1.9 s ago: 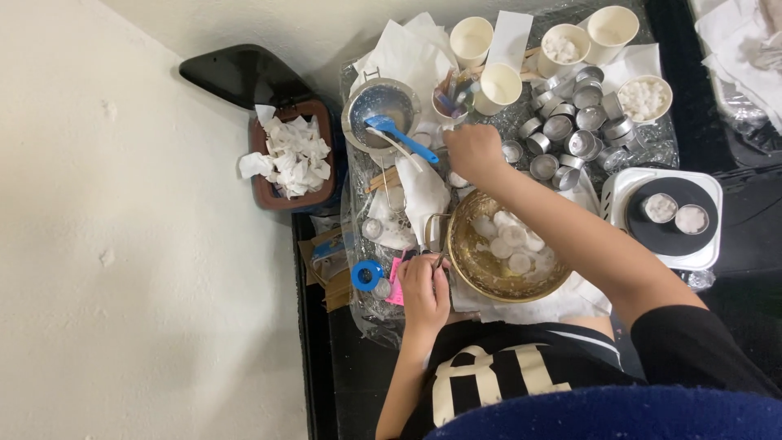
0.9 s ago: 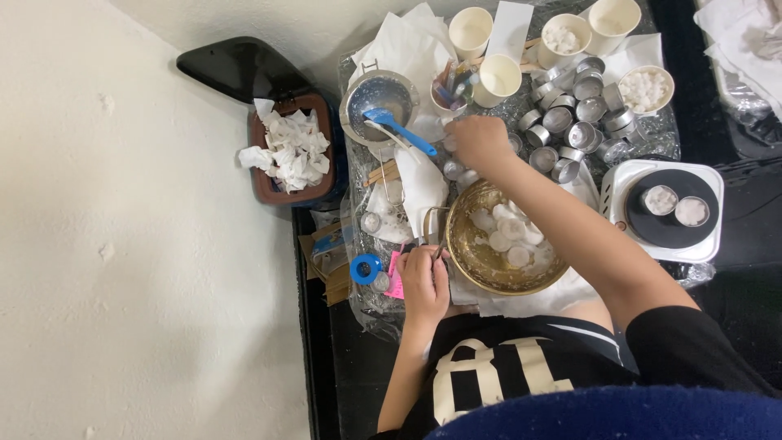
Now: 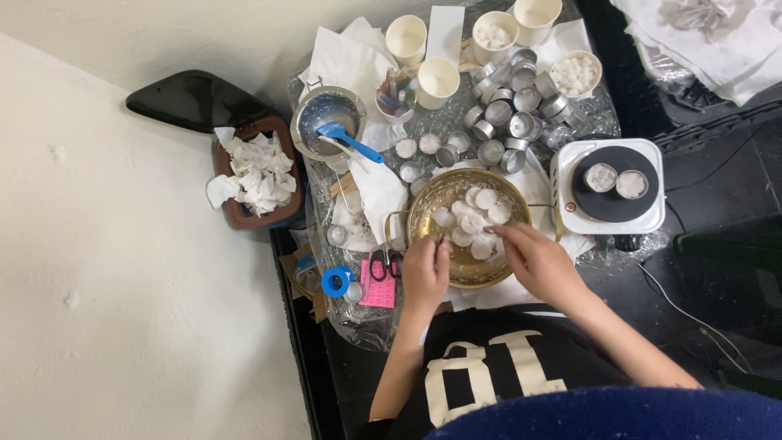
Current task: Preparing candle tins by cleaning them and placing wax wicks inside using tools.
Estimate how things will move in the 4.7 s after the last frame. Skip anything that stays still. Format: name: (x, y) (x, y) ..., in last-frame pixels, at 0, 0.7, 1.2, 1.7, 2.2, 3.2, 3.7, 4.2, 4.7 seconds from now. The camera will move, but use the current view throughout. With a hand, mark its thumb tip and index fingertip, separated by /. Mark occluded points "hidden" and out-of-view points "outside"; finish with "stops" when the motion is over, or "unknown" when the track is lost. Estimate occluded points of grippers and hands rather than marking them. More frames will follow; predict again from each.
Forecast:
metal tweezers: (439, 243) (446, 231) (474, 223) (474, 220) (456, 226) (447, 247) (475, 235) (480, 229) (479, 229)
pink-handled needle tool: (494, 231) (505, 223) (504, 226) (501, 224) (496, 235) (531, 231) (546, 259) (715, 196) (695, 189)
left hand: (443, 243)/(442, 252) (454, 237)/(451, 235) (474, 235)/(466, 217) (474, 235)/(463, 217) (478, 237)/(452, 220) (448, 251)/(457, 238) (490, 241)/(488, 239) (489, 235)/(478, 239) (487, 236)/(480, 236)
right hand: (506, 245)/(494, 227) (517, 237)/(508, 219) (512, 241)/(503, 226) (511, 240)/(503, 225) (506, 247)/(494, 231) (550, 250)/(530, 223) (549, 245)/(534, 225) (698, 186)/(682, 182) (680, 181)/(680, 182)

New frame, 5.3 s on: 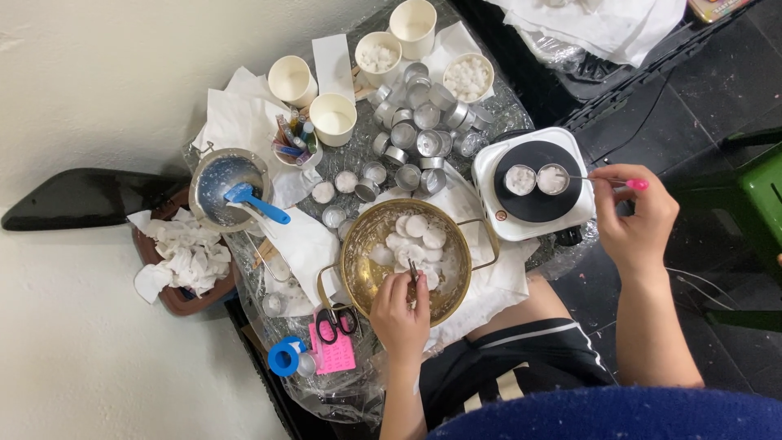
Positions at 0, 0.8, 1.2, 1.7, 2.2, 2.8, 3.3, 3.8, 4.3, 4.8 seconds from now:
pink-handled needle tool: (616, 181) (583, 185) (575, 194) (570, 186) (572, 189) (564, 181) (570, 186) (567, 181) (578, 185) (605, 184)
right hand: (601, 175)/(599, 176) (570, 179)/(569, 174) (560, 191)/(560, 185) (557, 180)/(556, 173) (554, 186)/(554, 181) (553, 176)/(549, 170) (557, 183)/(554, 177) (555, 176)/(553, 173) (563, 182)/(559, 181) (591, 180)/(589, 181)

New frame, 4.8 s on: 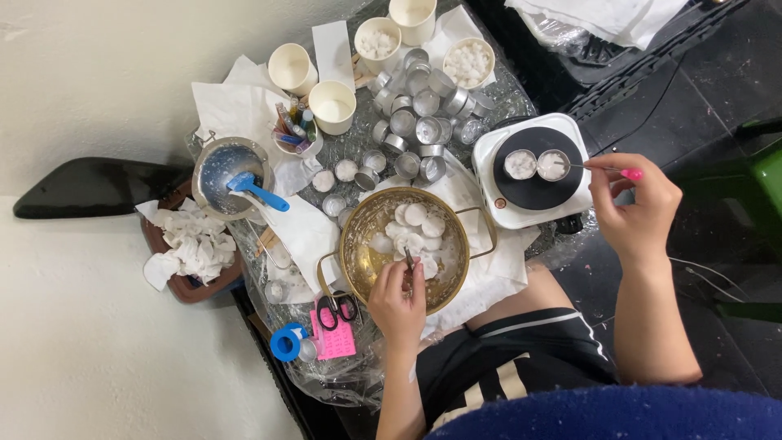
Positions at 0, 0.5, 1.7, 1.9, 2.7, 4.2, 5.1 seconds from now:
metal tweezers: (409, 260) (445, 252) (530, 173) (531, 174) hidden (388, 249) (390, 255)
pink-handled needle tool: (611, 170) (611, 171) (627, 175) (628, 179) (635, 190) (621, 197) (608, 225)
aluminium tealight tin: (552, 165) (552, 165) (552, 165) (552, 167) (516, 199) (406, 236) (407, 239)
left hand: (419, 265)/(414, 264) (452, 261)/(441, 246) (523, 188)/(538, 170) (523, 188)/(538, 169) (485, 218)/(496, 202) (385, 260)/(387, 252) (384, 263)/(385, 254)
right hand: (597, 165)/(594, 167) (597, 165)/(596, 164) (612, 171)/(611, 166) (613, 173)/(612, 168) (619, 185)/(620, 184) (594, 213)/(616, 229) (561, 223)/(598, 234)

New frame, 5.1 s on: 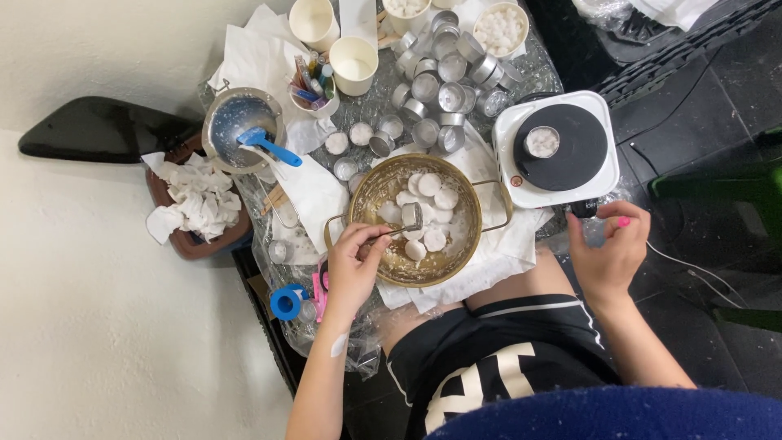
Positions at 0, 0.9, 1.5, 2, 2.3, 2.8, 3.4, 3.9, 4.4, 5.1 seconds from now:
metal tweezers: (393, 231) (392, 238) (381, 229) (409, 212) (428, 201) (465, 180) (486, 178) (524, 167) (527, 165) (485, 191)
pink-handled needle tool: (618, 221) (647, 220) (659, 211) (673, 215) (662, 207) (596, 153) (623, 162) (650, 176) (645, 177) (639, 183)
aluminium tealight tin: (412, 216) (409, 222) (393, 215) (374, 131) (381, 130) (388, 128) stops
aluminium tealight tin: (542, 142) (542, 142) (542, 142) (542, 142) (542, 142) (542, 142) (542, 142) (542, 142) (547, 153) (504, 184)
left hand: (387, 238)/(388, 230) (386, 247)/(390, 238) (379, 237)/(380, 228) (355, 158)/(357, 141) (367, 156)/(369, 145) (459, 193)/(458, 173) (468, 192)/(471, 175) (500, 177)/(516, 159) (507, 171)/(520, 157) (463, 202)/(478, 185)
right hand: (570, 216)/(607, 229) (593, 217)/(627, 239) (654, 212)/(625, 213) (668, 208)/(635, 215) (654, 195)/(632, 197) (593, 148)/(581, 148) (614, 157)/(602, 161) (641, 169)/(626, 172) (635, 172)/(622, 174) (628, 178)/(615, 180)

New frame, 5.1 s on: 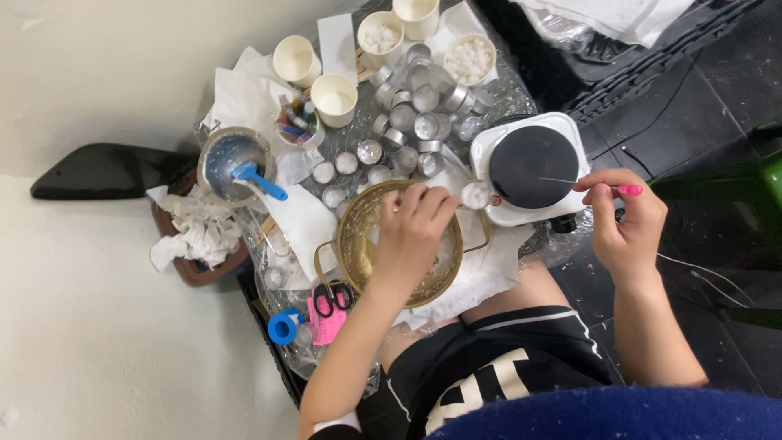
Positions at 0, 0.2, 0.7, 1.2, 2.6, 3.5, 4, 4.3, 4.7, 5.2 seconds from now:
metal tweezers: (461, 203) (423, 224) (406, 235) (377, 232) (344, 190) (370, 226) (382, 243) stops
pink-handled needle tool: (607, 187) (591, 190) (561, 194) (578, 194) (579, 198) outside outside (580, 11) (510, 127) (506, 124)
aluminium tealight tin: (477, 196) (439, 211) (418, 223) (392, 215) (352, 166) (367, 151) stops
crumpled white tissue: hidden hidden hidden hidden hidden outside outside (531, 71) (506, 154) (499, 163)
left hand: (441, 214)/(453, 198) (416, 232)/(417, 223) (396, 245)/(403, 242) (370, 243)/(381, 243) (346, 199)/(343, 194) (376, 246)/(368, 240) (384, 251)/(377, 245) stops
right hand: (596, 182)/(584, 185) (582, 186)/(569, 186) (552, 188)/(541, 195) (568, 191)/(556, 194) (572, 194)/(559, 193) outside outside (556, 68)/(561, 48) (509, 146)/(518, 136) (505, 157)/(519, 145)

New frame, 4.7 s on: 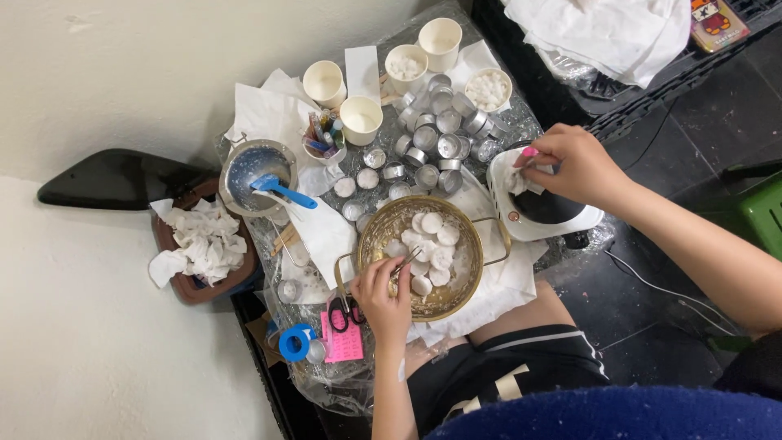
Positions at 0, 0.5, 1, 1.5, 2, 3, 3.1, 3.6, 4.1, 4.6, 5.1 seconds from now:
metal tweezers: (407, 259) (408, 262) (409, 261) (410, 260) (431, 285) (449, 272) (446, 271) (435, 278) (458, 303) (412, 286) (413, 290)
pink-handled needle tool: (529, 154) (526, 151) (509, 189) (751, 87) (663, 177) (548, 240) (545, 240) (539, 270) (573, 243) (609, 217) (551, 206)
crumpled white tissue: (525, 178) (519, 186) (517, 212) (661, 138) (604, 207) (496, 265) (492, 264) (472, 264) (504, 250) (563, 210) (523, 196)
left hand: (408, 266)/(400, 261) (410, 268)/(402, 262) (410, 268)/(402, 262) (410, 269)/(403, 263) (444, 284)/(443, 275) (484, 283)/(482, 267) (486, 282)/(478, 267) (472, 277)/(463, 284) (476, 296)/(479, 284) (422, 279)/(419, 267) (422, 279)/(419, 269)
right hand: (528, 172)/(537, 163) (524, 181)/(538, 170) (519, 206)/(524, 198) (687, 142)/(684, 130) (624, 219)/(635, 206) (508, 276)/(535, 267) (503, 276)/(531, 268) (497, 287)/(528, 287) (533, 267)/(563, 263) (579, 226)/(608, 241) (535, 216)/(554, 218)

